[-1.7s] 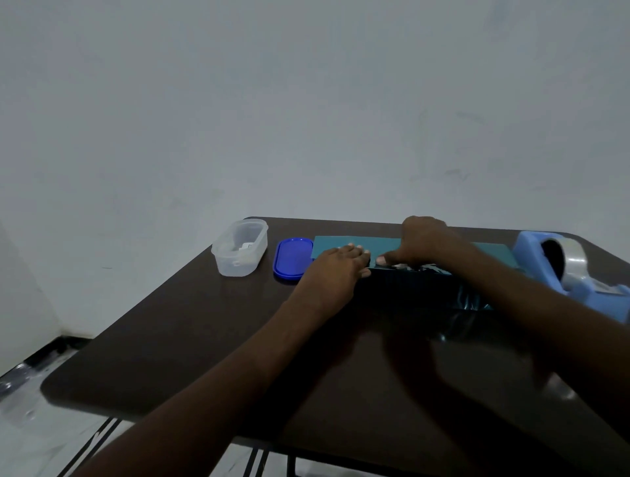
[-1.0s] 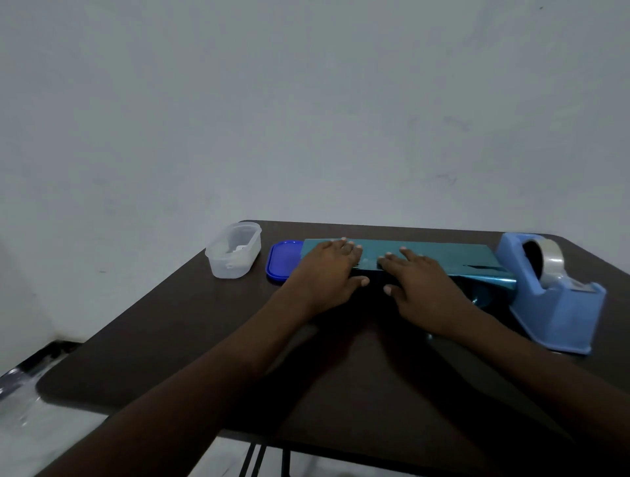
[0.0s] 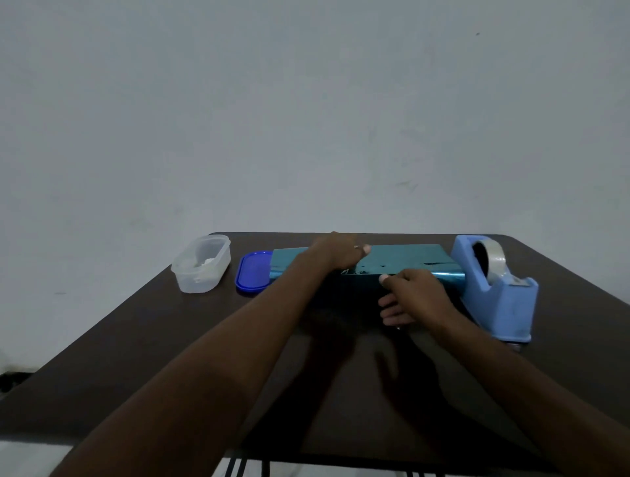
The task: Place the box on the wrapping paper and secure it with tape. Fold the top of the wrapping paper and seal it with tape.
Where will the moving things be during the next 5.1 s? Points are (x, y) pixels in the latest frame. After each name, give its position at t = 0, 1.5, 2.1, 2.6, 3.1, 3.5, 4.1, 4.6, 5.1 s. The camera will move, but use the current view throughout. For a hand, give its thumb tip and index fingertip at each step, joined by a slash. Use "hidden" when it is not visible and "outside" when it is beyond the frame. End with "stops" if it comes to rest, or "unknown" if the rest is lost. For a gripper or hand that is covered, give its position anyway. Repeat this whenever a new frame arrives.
box wrapped in shiny teal paper: (367, 272) (372, 242) (375, 248) (377, 249) (376, 252) (374, 254) (373, 254) (375, 253) (380, 253)
left hand: (366, 248)/(350, 248) (340, 238)/(338, 220) (344, 180)/(347, 177) (348, 179)/(353, 177) (348, 181)/(356, 178) (356, 182)/(361, 176) (368, 187)/(364, 186) (370, 188)/(367, 182) (377, 188)/(374, 182)
right hand: (380, 276)/(383, 293) (397, 217)/(396, 196) (404, 228)/(395, 197) (384, 182)/(393, 164) (379, 205)/(384, 152) (383, 210)/(380, 199) (383, 228)/(379, 212) (418, 174)/(415, 158) (433, 177)/(418, 199)

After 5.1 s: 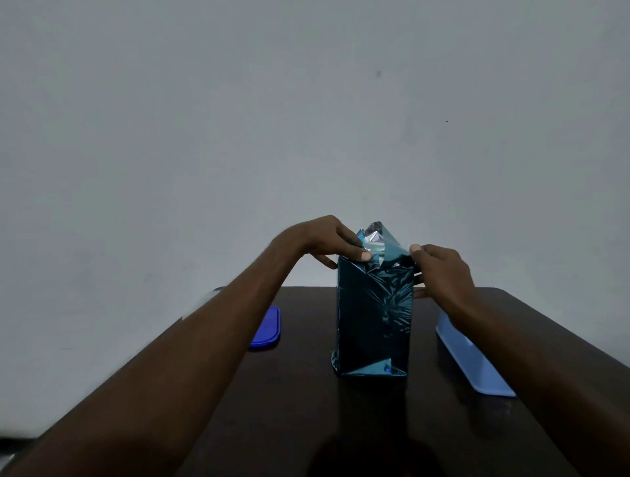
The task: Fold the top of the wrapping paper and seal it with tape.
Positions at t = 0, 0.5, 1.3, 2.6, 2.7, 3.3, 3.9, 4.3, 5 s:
piece of clear tape: hidden hidden hidden (491, 320) (477, 309) (382, 226) (379, 244) (390, 228) (383, 243)
left hand: (369, 253)/(367, 247) (379, 253)/(374, 246) stops
right hand: (415, 245)/(404, 262) (483, 307)/(490, 310) (468, 289)/(495, 296) (497, 322)/(492, 324) (481, 307)/(475, 311) (377, 219)/(385, 226) (383, 246)/(396, 232) (391, 207)/(411, 211) (369, 246)/(384, 263)

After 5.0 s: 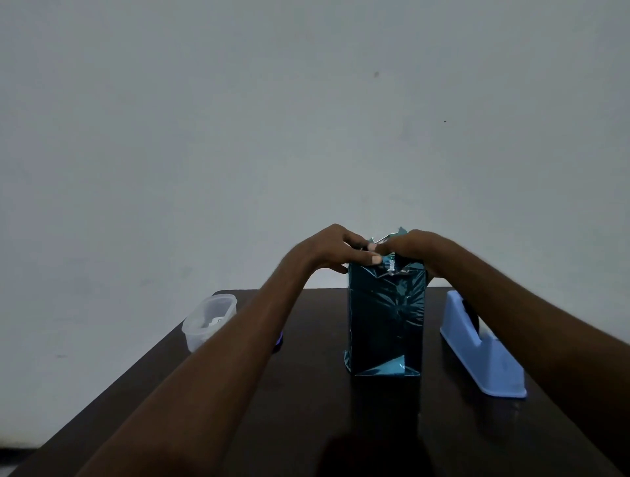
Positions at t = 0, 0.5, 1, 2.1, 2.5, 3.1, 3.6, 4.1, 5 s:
box wrapped in shiny teal paper: (386, 312) (375, 302) (371, 307) stops
left hand: (378, 256)/(377, 247) (383, 243)/(354, 249) (343, 226)/(344, 230) (371, 220)/(365, 214) (332, 197)/(336, 195) (348, 239)/(351, 240) (346, 243)/(352, 239) (376, 215)/(348, 227) (357, 244)/(356, 242)
right hand: (369, 247)/(384, 264) (414, 210)/(412, 215) (353, 273)/(373, 258) (398, 250)/(397, 253) (403, 228)/(398, 248) (383, 210)/(384, 242) (374, 217)/(377, 229) (406, 238)/(386, 247) (397, 239)/(379, 254)

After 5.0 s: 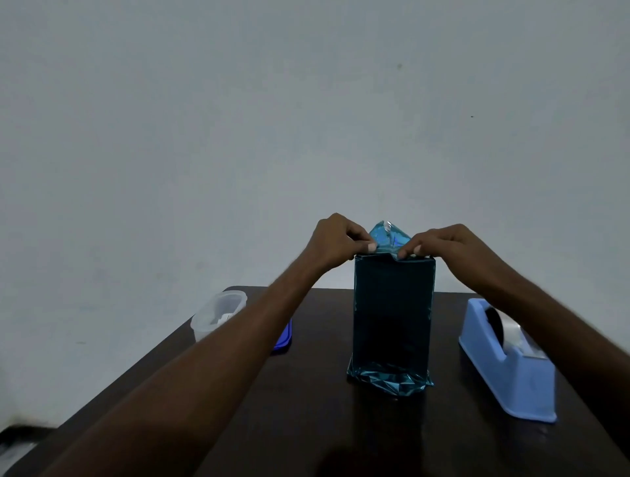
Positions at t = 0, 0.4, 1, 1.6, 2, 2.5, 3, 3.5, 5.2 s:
box wrapped in shiny teal paper: (393, 315) (393, 315) (395, 318) (394, 319) (394, 319) (394, 319) (394, 317) (393, 317) (418, 320)
left hand: (374, 246)/(373, 244) (375, 246)/(376, 242) (379, 248)/(378, 246) (378, 249)/(381, 246) (379, 248)/(382, 246) (384, 247)/(383, 250) (385, 247)/(385, 250) (389, 254)/(388, 249) (416, 254)/(412, 251)
right hand: (418, 244)/(398, 258) (419, 250)/(400, 254) (401, 259)/(401, 255) (413, 250)/(409, 251) (387, 258)/(402, 252) (389, 265)/(406, 243) (409, 250)/(402, 242) (433, 247)/(437, 249) (533, 337)/(541, 338)

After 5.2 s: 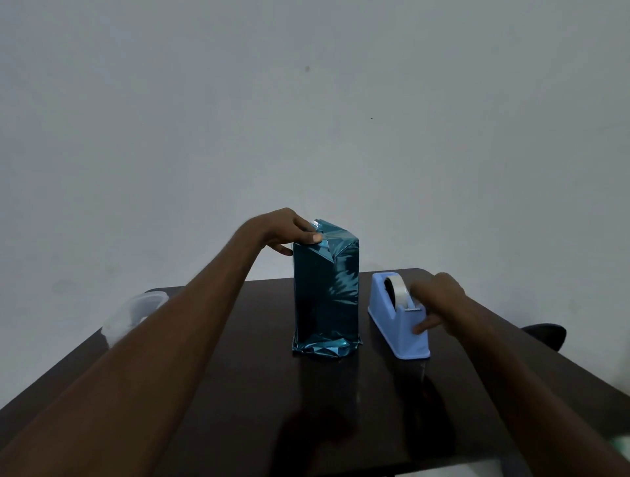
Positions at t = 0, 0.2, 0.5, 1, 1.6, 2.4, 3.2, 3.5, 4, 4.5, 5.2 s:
piece of clear tape: hidden (413, 304) (415, 312) (414, 283) (413, 289) (417, 321) (332, 225) (328, 232) (332, 235) (336, 235) hidden
left hand: (322, 236)/(320, 235) (325, 236)/(323, 235) (326, 236)/(323, 235) (325, 237)/(323, 235) (326, 236)/(323, 235) (325, 236)/(322, 234) (325, 237)/(323, 234) (325, 238)/(323, 235) (326, 238)/(324, 235) (325, 237)/(322, 234) (312, 217)/(301, 214)
right hand: (411, 295)/(415, 294) (422, 310)/(423, 318) (421, 314)/(417, 329) (422, 287)/(431, 292) (419, 292)/(423, 292) (415, 328)/(420, 331) (332, 222)/(343, 223) (329, 233)/(337, 231) (334, 232)/(341, 240) (346, 230)/(342, 237) (357, 236)/(343, 236)

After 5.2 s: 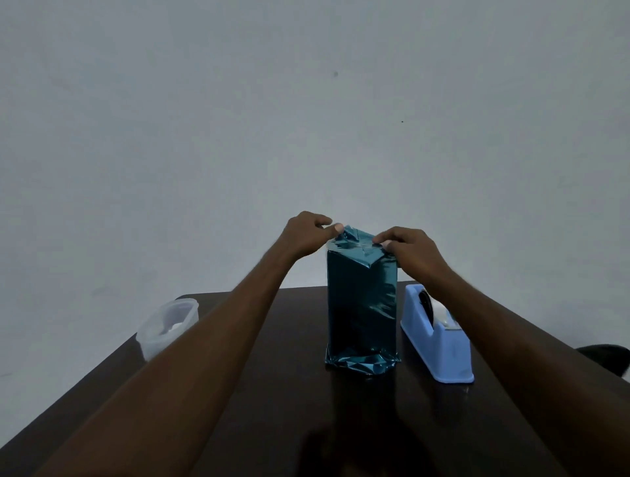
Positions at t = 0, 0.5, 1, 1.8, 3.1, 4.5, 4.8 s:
box wrapped in shiny teal paper: (362, 304) (359, 305) (346, 307) (336, 304) (341, 302) stops
left hand: (342, 224)/(330, 222) (337, 217)/(329, 213) (321, 230)/(321, 228) (336, 240)/(333, 220) (351, 231)/(358, 226) (331, 226)/(316, 236) (328, 245)/(310, 248)
right hand: (389, 245)/(375, 244) (393, 247)/(372, 246) (385, 213)/(361, 221) (355, 261)/(354, 251) (358, 251)/(365, 259) (360, 243)/(350, 244) (362, 245)/(350, 244)

